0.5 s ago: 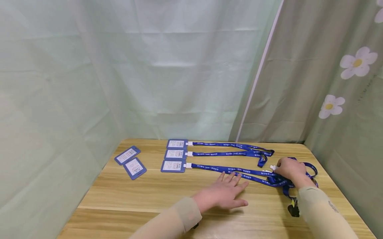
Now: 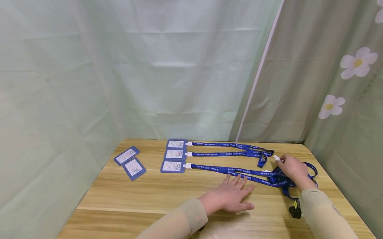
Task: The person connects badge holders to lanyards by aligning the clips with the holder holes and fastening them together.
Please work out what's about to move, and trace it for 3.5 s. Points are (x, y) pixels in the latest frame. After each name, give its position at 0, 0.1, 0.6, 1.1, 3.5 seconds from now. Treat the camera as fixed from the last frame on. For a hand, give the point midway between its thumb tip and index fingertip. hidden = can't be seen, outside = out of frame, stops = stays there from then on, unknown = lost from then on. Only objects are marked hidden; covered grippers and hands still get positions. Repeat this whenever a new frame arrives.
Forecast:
blue lanyard with white clip: (285, 182) (285, 182) (285, 183) (293, 171) hidden
right hand: (273, 163) (273, 163) (273, 168) (285, 144) unknown

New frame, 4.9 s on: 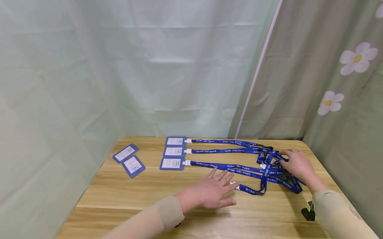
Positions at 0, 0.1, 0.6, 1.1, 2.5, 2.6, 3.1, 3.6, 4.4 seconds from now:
blue lanyard with white clip: (271, 166) (271, 166) (271, 166) (271, 166) (271, 166) (271, 166) (271, 166) (284, 154) (284, 156)
blue lanyard with white clip: (280, 163) (282, 164) (276, 159) (282, 164) (300, 164) (300, 164) (304, 161) stops
left hand: (233, 193) (238, 195) (257, 198) unknown
right hand: (272, 159) (277, 159) (274, 161) (280, 160) (301, 151) (298, 151) (264, 159) (233, 187) (219, 187)

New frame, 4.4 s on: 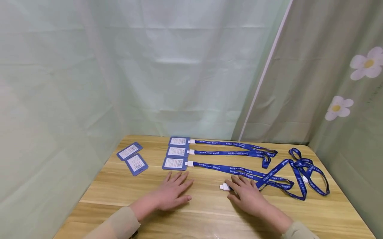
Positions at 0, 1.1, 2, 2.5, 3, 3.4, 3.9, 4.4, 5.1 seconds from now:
blue badge holder: (136, 164) (138, 166) (160, 186) (186, 191) (193, 194) (205, 196) (209, 197) stops
left hand: (186, 189) (138, 181) (154, 196) (180, 198) (181, 192) (190, 194) (193, 195) stops
right hand: (221, 189) (238, 200) (241, 202) (243, 200) (241, 200) (238, 198) (233, 200) (230, 200) (228, 200)

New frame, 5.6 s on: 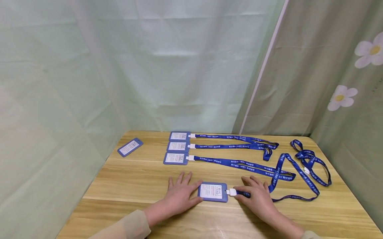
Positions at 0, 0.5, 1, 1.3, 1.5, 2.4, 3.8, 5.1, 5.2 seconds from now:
blue lanyard with white clip: (281, 161) (282, 160) (282, 161) (281, 162) (281, 162) (239, 181) (241, 174) stops
blue badge holder: (213, 192) (213, 192) (212, 191) (209, 193) (206, 193) (174, 176) (173, 172) stops
right hand: (229, 194) (229, 194) (226, 194) (224, 195) (225, 195) (254, 183) (281, 174) (298, 172) (298, 172)

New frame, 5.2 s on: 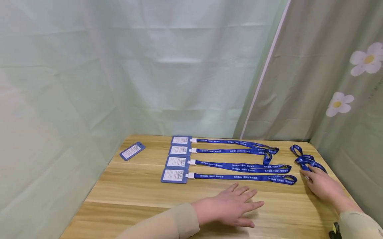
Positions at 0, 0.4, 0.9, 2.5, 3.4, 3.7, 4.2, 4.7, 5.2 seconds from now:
blue lanyard with white clip: (307, 162) (307, 162) (307, 162) (320, 152) (327, 181) (330, 192) (305, 197) (310, 202) (313, 203)
left hand: (255, 216) (266, 217) unknown
right hand: (298, 176) (300, 176) (294, 175) (335, 115) unknown

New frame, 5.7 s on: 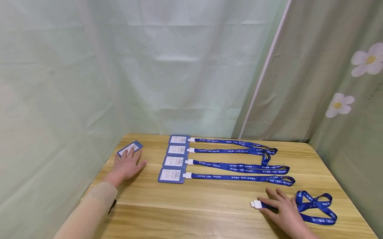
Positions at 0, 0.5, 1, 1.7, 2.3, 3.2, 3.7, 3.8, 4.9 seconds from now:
blue badge holder: (130, 149) (130, 150) (129, 155) (130, 161) (133, 170) (149, 194) (160, 205) (164, 206) (211, 204)
left hand: (137, 156) (131, 158) (128, 164) (128, 166) (131, 180) (146, 209) (158, 222) (161, 223) (210, 221)

